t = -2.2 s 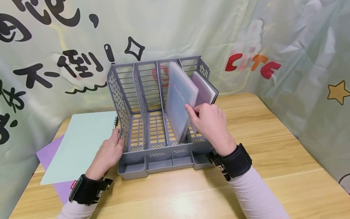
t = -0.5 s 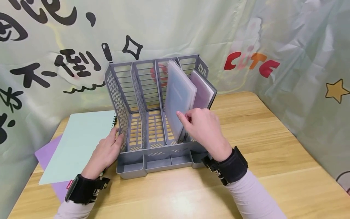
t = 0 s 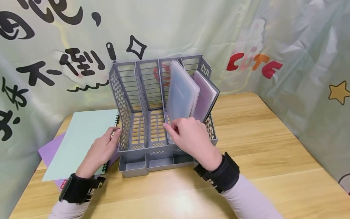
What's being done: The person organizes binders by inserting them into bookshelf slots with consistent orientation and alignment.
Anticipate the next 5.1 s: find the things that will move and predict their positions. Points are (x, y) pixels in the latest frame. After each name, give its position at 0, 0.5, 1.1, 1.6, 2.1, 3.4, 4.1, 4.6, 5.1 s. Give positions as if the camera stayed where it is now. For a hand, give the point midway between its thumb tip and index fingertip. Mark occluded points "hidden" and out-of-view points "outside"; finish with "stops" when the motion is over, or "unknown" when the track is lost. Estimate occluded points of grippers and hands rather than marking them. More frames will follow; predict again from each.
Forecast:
left hand: (122, 130) (102, 135) (69, 146) (56, 154) (52, 159) (52, 167) (52, 167) unknown
right hand: (174, 132) (151, 140) (127, 143) (111, 151) (103, 158) (87, 171) (83, 174) (78, 188) (79, 181)

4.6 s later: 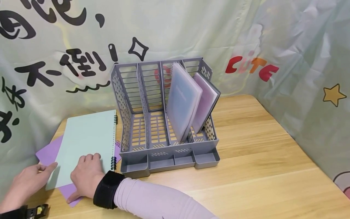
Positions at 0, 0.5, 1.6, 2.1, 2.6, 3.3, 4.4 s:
mint green spiral notebook: (86, 147) (85, 148) (83, 148) (83, 149) (83, 150) (81, 151) (80, 156)
right hand: (77, 190) (78, 183) (79, 179) (78, 181) (73, 189) (74, 186) (81, 190)

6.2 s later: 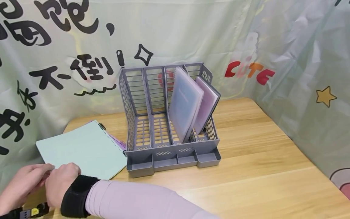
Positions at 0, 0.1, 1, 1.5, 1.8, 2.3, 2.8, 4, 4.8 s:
mint green spiral notebook: (82, 153) (81, 153) (78, 145) (74, 139) (73, 134) (75, 124) (77, 117) (81, 104) (82, 97)
purple spiral notebook: hidden hidden (51, 161) (63, 166) (71, 167) (91, 156) stops
right hand: (55, 195) (57, 190) (66, 180) (75, 171) (81, 165) (93, 154) (103, 148) (115, 140) (119, 137)

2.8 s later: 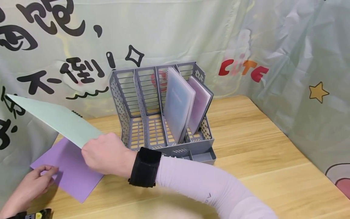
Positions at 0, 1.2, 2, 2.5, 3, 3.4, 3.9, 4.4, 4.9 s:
mint green spiral notebook: (65, 122) (69, 109) (69, 102) (72, 94) (80, 88) (90, 82) (98, 81) (107, 78) (121, 76)
right hand: (94, 153) (106, 145) (110, 141) (113, 137) (118, 133) (125, 129) (131, 127) (139, 128) (150, 127)

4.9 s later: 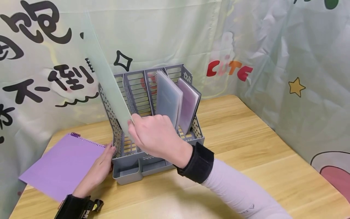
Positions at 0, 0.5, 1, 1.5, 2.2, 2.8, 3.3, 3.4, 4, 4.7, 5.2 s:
mint green spiral notebook: (108, 80) (125, 79) (139, 77) (145, 79) (145, 86) (144, 91) (145, 97) (145, 97) (145, 97) (143, 104) (147, 108)
right hand: (139, 128) (152, 126) (162, 123) (165, 118) (159, 118) (156, 124) (153, 128) (154, 129) (154, 128) (155, 130) (156, 133)

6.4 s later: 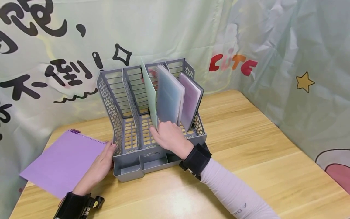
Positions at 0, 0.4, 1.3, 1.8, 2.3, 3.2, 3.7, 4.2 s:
right hand: (159, 132) (160, 129) (161, 129) (162, 129) (161, 127) (161, 133) (155, 146) (146, 155)

